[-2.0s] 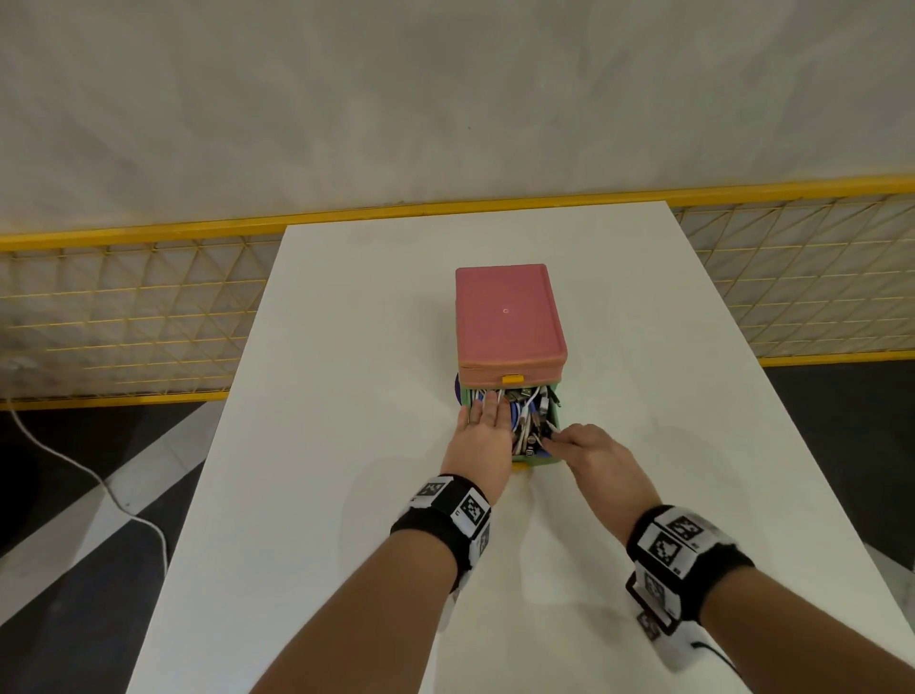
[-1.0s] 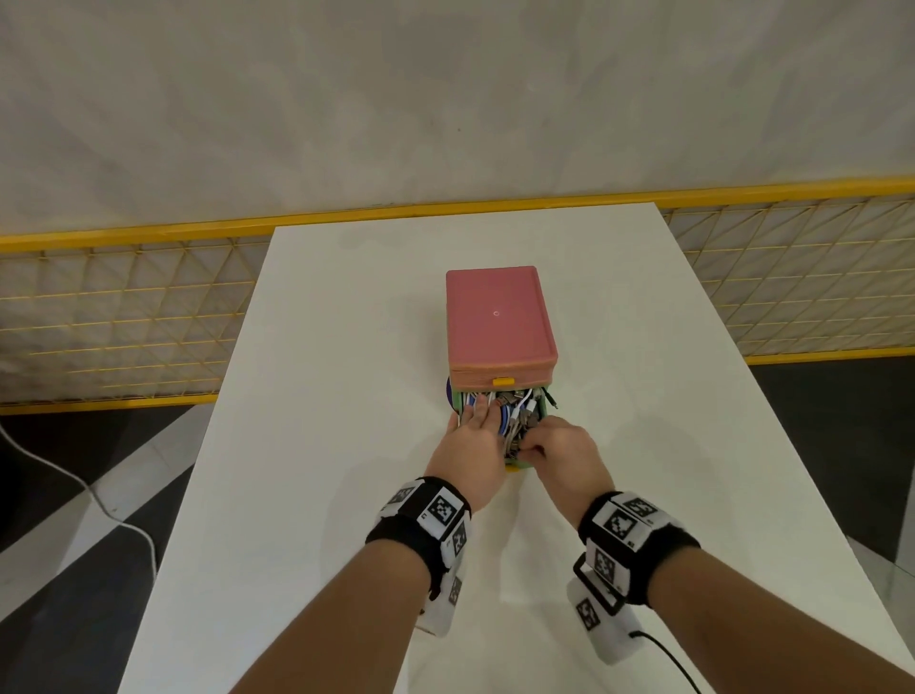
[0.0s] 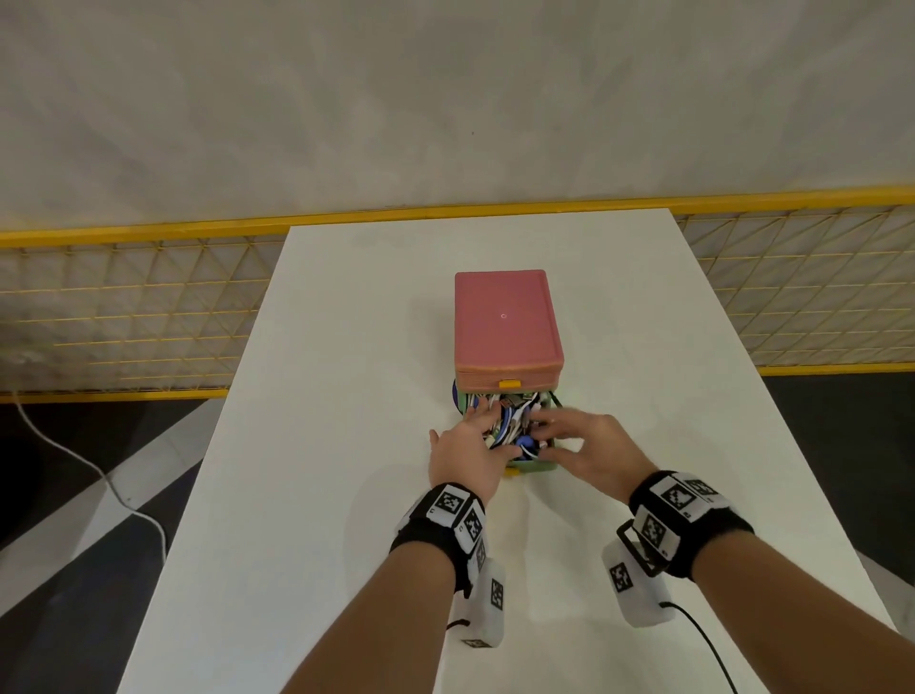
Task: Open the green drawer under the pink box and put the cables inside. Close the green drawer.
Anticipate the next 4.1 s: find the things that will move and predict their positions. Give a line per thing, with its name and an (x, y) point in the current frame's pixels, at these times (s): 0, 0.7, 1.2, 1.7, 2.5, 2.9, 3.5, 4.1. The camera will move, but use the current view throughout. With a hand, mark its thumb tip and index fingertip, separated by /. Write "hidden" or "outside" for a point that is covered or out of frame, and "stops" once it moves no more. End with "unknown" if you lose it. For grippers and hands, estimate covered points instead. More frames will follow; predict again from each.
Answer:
green drawer: (513, 442) (513, 442) (513, 442) (513, 441) (510, 422) (517, 422) (514, 425) (503, 414)
bundle of cables: (515, 425) (509, 424) (515, 423) (513, 423) (506, 410) (519, 407) (510, 410) (501, 402)
left hand: (516, 443)/(495, 397) (517, 440)/(498, 397) (503, 430)/(493, 394) (499, 440)/(494, 410) (470, 389)/(490, 339) stops
right hand: (543, 449)/(527, 415) (534, 438)/(523, 412) (532, 436)/(533, 437) (524, 480)/(521, 431) (536, 433)/(517, 396) (545, 420)/(558, 383) (543, 455)/(533, 419) (527, 425)/(527, 419)

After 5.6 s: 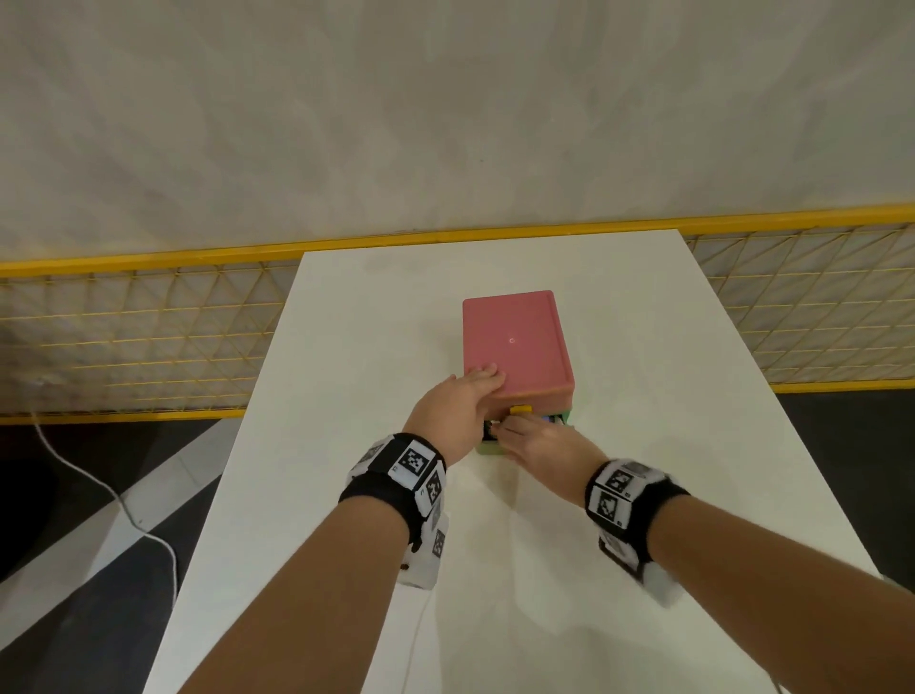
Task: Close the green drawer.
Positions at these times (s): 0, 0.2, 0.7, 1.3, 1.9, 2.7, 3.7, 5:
green drawer: (495, 441) (525, 438) (522, 438) (528, 428) (529, 428) (523, 427) stops
bundle of cables: (492, 428) (525, 424) (534, 421) (528, 421) (534, 420) hidden (533, 421) hidden
left hand: (479, 407)/(502, 364) (504, 427)/(503, 366) (493, 417)/(522, 349) (496, 420)/(516, 351) (500, 421)/(518, 358) (479, 416)/(517, 352) (489, 411)/(517, 351) (455, 414)/(499, 339)
right hand: (519, 464)/(506, 456) (533, 436)/(561, 405) (521, 424)/(551, 394) (535, 431)/(556, 403) (533, 433)/(555, 404) (521, 432)/(552, 400) (526, 433)/(554, 402) (584, 427)/(562, 385)

